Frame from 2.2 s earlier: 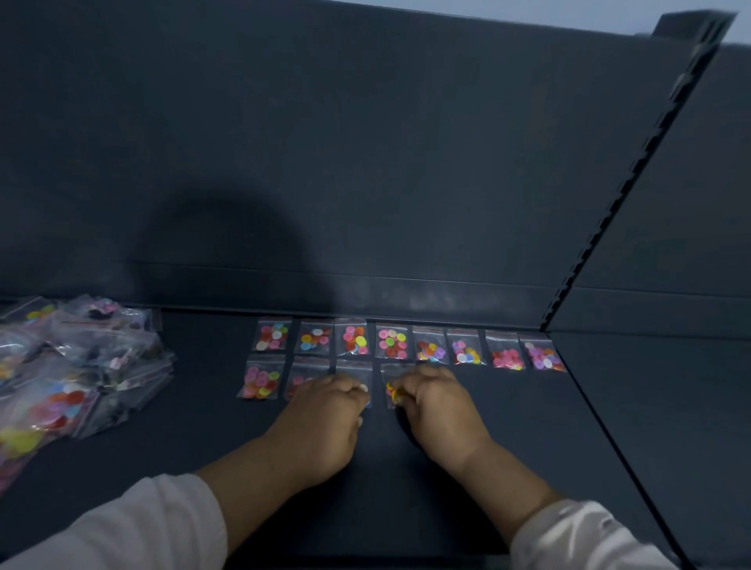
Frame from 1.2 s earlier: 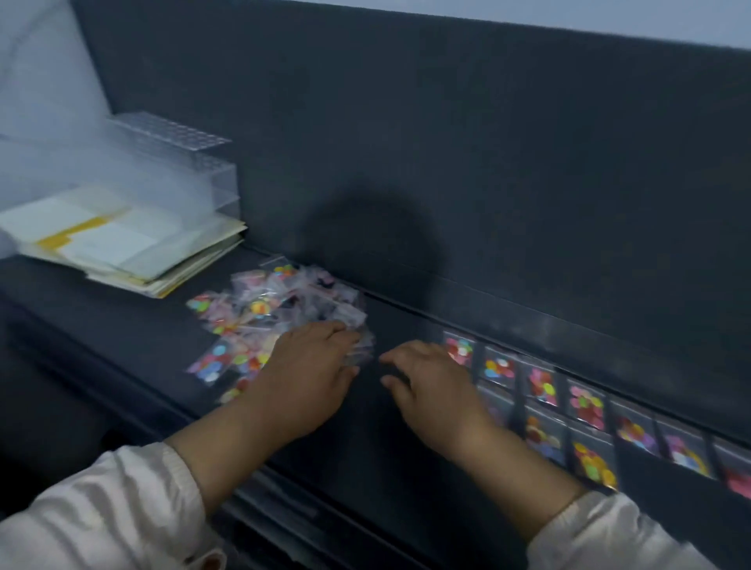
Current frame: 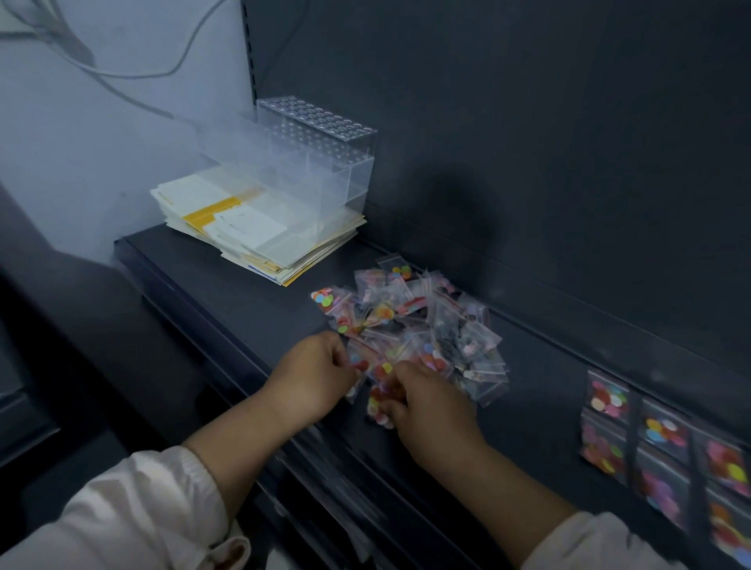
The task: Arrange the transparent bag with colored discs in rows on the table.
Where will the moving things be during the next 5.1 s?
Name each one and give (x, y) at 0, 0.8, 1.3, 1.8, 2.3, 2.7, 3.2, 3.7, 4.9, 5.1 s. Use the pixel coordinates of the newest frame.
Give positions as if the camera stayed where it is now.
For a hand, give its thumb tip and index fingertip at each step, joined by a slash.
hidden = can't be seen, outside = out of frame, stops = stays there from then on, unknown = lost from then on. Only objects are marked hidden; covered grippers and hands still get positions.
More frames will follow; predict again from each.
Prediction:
clear bag of red, white and yellow discs: (381, 402) (537, 422) outside outside outside outside outside outside outside outside
clear bag of blue and pink discs: (356, 370) (525, 405) (736, 449) outside outside outside outside outside outside outside
left hand: (353, 369)/(341, 372) (530, 382)/(538, 402) (694, 493)/(703, 457) outside outside outside outside outside outside (639, 452)/(617, 397)
right hand: (387, 396)/(386, 390) (520, 399)/(534, 382) (738, 488)/outside outside outside outside outside outside outside (693, 446)/(676, 431)

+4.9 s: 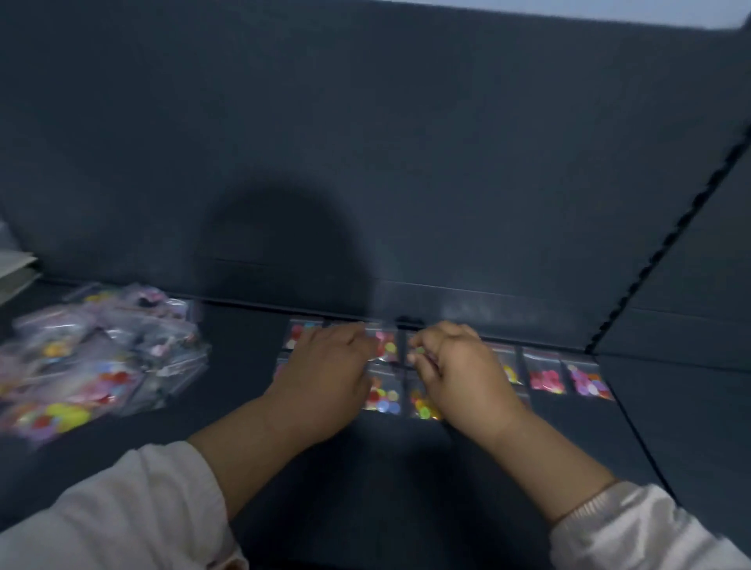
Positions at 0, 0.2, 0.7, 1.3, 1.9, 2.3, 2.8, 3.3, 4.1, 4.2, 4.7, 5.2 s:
clear bag of red and pink discs: hidden hidden hidden (86, 379) (87, 362) (140, 350) (207, 358) (447, 401) (572, 450) (581, 444) (572, 428) (562, 424)
clear bag of pink, blue and red discs: hidden hidden hidden hidden (41, 353) (84, 339) (159, 333) (423, 363) (540, 398) (528, 397) (525, 411) (540, 410)
left hand: (371, 376)/(377, 345) (265, 370)/(268, 333) (15, 402)/(21, 381) (36, 382)/(31, 373) (43, 339)/(65, 336) (79, 367)/(80, 365) (197, 354)/(190, 353) (438, 391)/(436, 386) (556, 409)/(550, 405) (538, 407)/(536, 403) (520, 431)/(524, 412) (531, 415)/(535, 399)
right hand: (416, 356)/(411, 354) (298, 347)/(296, 340) (75, 407)/(82, 395) (58, 398)/(81, 372) (100, 347)/(75, 360) (141, 345)/(123, 334) (181, 375)/(186, 348) (444, 392)/(453, 392) (573, 452)/(582, 443) (587, 446)/(595, 435) (581, 421)/(598, 416) (564, 429)/(551, 424)

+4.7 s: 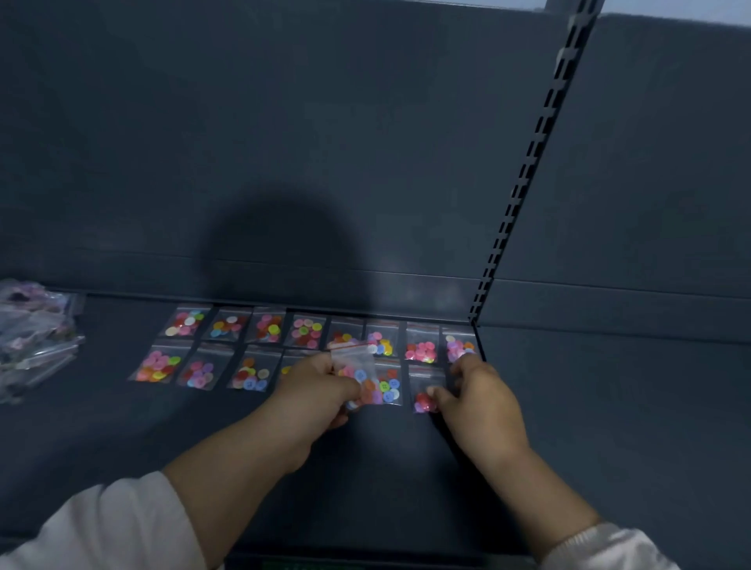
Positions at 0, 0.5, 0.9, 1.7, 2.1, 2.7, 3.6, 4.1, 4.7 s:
clear bag of pink, blue and red discs: (357, 374) (370, 372) (412, 375) (465, 390) (460, 390) stops
left hand: (360, 394)/(366, 377) (370, 379)/(377, 364) (407, 379)/(412, 358) (438, 397)/(446, 381) (443, 404)/(453, 373) (438, 378)/(438, 344) (445, 372)/(437, 332) (431, 373)/(432, 354) (414, 391)/(422, 385)
right hand: (433, 384)/(449, 378) (422, 393)/(411, 389) (423, 360)/(418, 354) (473, 393)/(465, 383) (468, 392)/(458, 386) (463, 359)/(451, 340) (459, 356)/(443, 339) (463, 377)/(453, 354) (469, 391)/(457, 388)

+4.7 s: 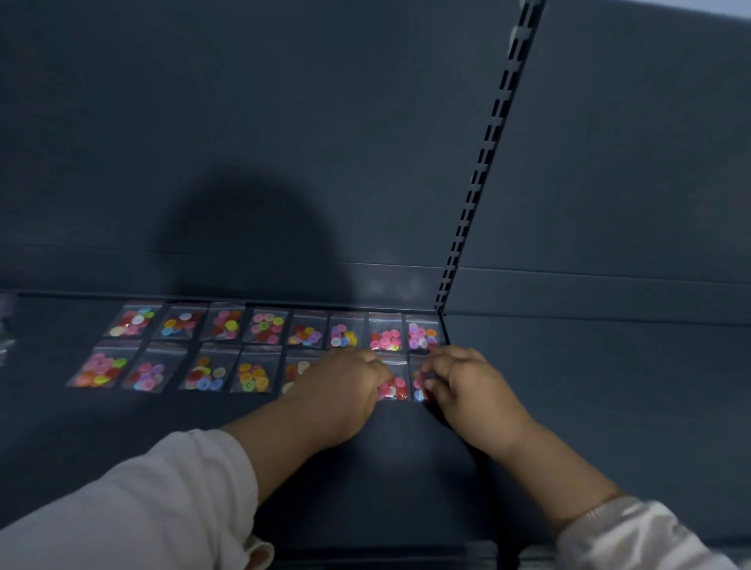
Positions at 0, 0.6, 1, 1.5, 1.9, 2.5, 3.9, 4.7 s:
clear bag of mostly yellow discs: hidden outside outside outside outside outside outside (6, 439)
left hand: (377, 383)/(387, 376) (242, 370)/(245, 332) (27, 384)/(36, 348) outside outside outside outside (36, 444)/(40, 445)
right hand: (433, 380)/(421, 377) (294, 353)/(293, 325) (83, 374)/(102, 329) outside outside outside (88, 399)/(86, 391) (86, 448)/(95, 434)

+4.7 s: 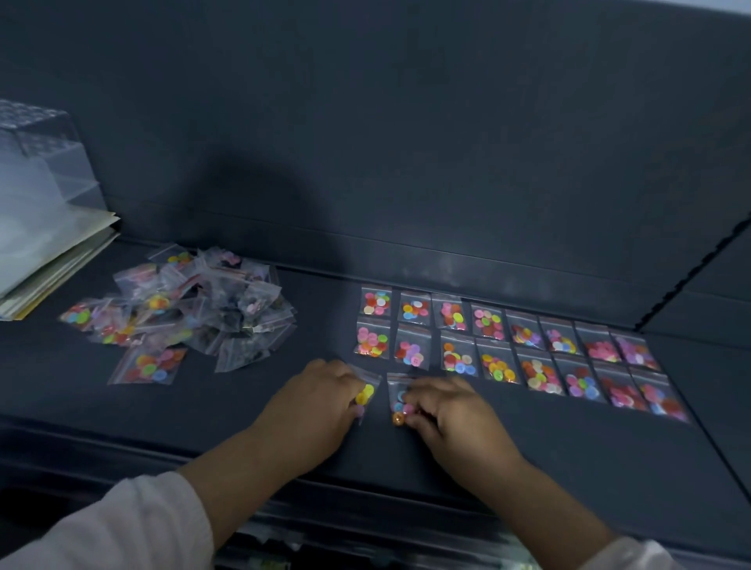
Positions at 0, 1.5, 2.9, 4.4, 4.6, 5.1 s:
clear bag of green, blue and orange discs: (79, 314) (79, 314) (88, 312) (371, 390) (430, 402) (465, 423)
clear bag of multicolored discs: (150, 364) (150, 364) (134, 330) (413, 388) (496, 424) (524, 439)
left hand: (367, 400)/(362, 401) (283, 368)/(278, 346) (61, 321)/(63, 292) (364, 385)/(370, 373) (429, 407)/(434, 381) (435, 431)/(459, 408)
right hand: (404, 409)/(399, 399) (305, 376)/(307, 354) (159, 318)/(144, 323) (405, 350)/(408, 352) (477, 395)/(478, 389) (527, 425)/(521, 420)

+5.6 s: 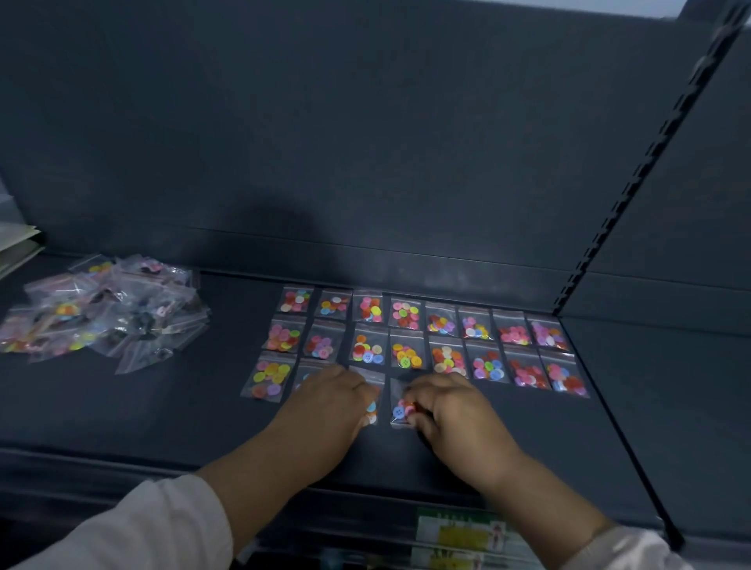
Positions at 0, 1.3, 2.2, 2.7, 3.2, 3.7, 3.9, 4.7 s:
clear bag of multicolored discs: (406, 404) (405, 395) (424, 392) (413, 404) (405, 398) (391, 387) (385, 382) hidden
left hand: (361, 405)/(373, 394) (370, 384)/(378, 376) (409, 375)/(408, 376) (355, 390)/(367, 388) (364, 391)/(375, 387) (282, 370)/(286, 365) (198, 361)/(198, 347) (16, 324)/outside
right hand: (409, 413)/(402, 404) (414, 423)/(420, 420) (423, 394)/(431, 384) (426, 403)/(414, 408) (404, 405)/(399, 395) (333, 358)/(329, 351) (241, 341)/(239, 324) (25, 329)/(25, 320)

